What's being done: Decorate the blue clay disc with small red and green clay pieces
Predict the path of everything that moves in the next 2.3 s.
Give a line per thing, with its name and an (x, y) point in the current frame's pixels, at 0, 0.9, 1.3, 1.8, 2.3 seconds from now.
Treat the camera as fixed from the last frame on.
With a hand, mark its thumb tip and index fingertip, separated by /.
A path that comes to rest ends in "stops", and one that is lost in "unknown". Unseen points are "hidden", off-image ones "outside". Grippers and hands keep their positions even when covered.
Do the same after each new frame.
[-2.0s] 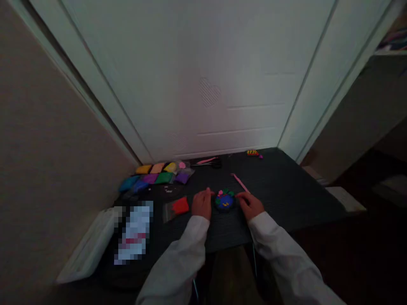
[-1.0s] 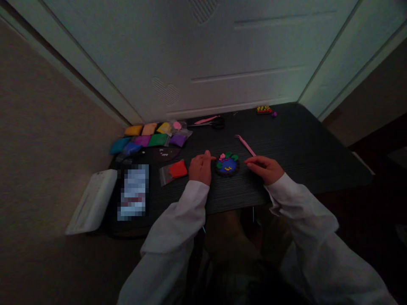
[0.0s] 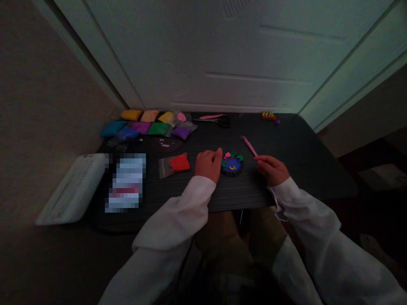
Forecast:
right hand: (258, 161)/(255, 159) (247, 168)/(241, 167) (246, 170)/(240, 169) stops

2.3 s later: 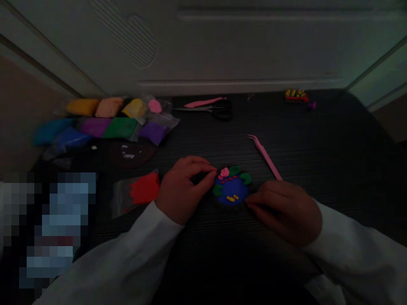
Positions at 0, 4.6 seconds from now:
pink tweezers: (266, 157) (271, 145)
right hand: (254, 207)/(247, 204) (280, 153)/(280, 150)

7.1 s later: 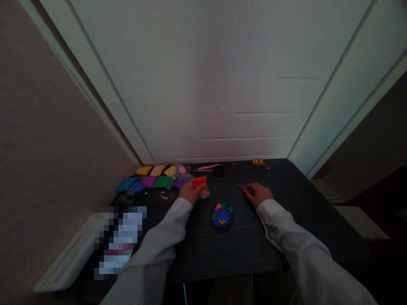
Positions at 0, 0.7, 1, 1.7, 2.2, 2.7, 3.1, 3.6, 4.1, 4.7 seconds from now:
bag of red clay: (200, 186) (208, 178) (213, 179) (219, 180) (221, 180) stops
left hand: (206, 184)/(205, 184) (208, 175)/(210, 174) (216, 179)/(216, 174) (216, 179)/(217, 177) (218, 181)/(216, 178) (219, 182)/(218, 179) (219, 183)/(212, 173) (227, 191)/(223, 187) (221, 185)/(221, 186) (221, 186)/(223, 178)
right hand: (245, 191)/(246, 189) (236, 181)/(235, 180) (228, 183)/(228, 183) (231, 184)/(230, 185) (234, 184)/(231, 181) (231, 186)/(229, 185) (231, 186)/(231, 187) (224, 186)/(223, 186) (224, 187)/(223, 188) (226, 184)/(228, 186)

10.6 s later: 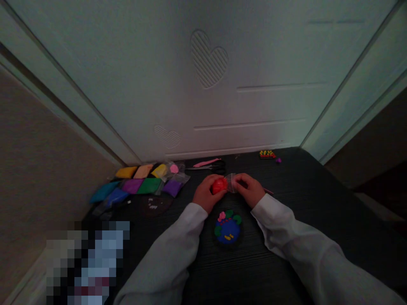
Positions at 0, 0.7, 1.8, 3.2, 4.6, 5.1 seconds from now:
bag of red clay: (223, 185) (220, 182) (215, 179) (215, 186) (211, 183) (210, 184)
small red clay piece: hidden (237, 177) (239, 183) (235, 186) (238, 191) (237, 192)
left hand: (225, 191)/(224, 178) (222, 189)/(219, 176) (219, 186)/(215, 173) (217, 193)/(215, 181) (209, 189)/(211, 176) (210, 188)/(211, 176)
right hand: (233, 184)/(231, 183) (238, 176)/(236, 176) (241, 180)/(240, 175) (237, 185)/(235, 182) (238, 181)/(239, 184) (237, 182)/(239, 183)

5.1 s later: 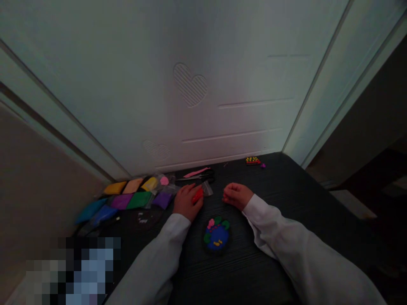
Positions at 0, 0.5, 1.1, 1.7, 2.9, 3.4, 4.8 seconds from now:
small red clay piece: (225, 199) (225, 199) (235, 188) (230, 202) hidden hidden hidden
right hand: (225, 190)/(227, 191) (225, 191)/(226, 191) (234, 180)/(236, 182) (230, 202)/(232, 201) (239, 207)/(230, 197) (238, 210)/(230, 198) (238, 211)/(231, 201)

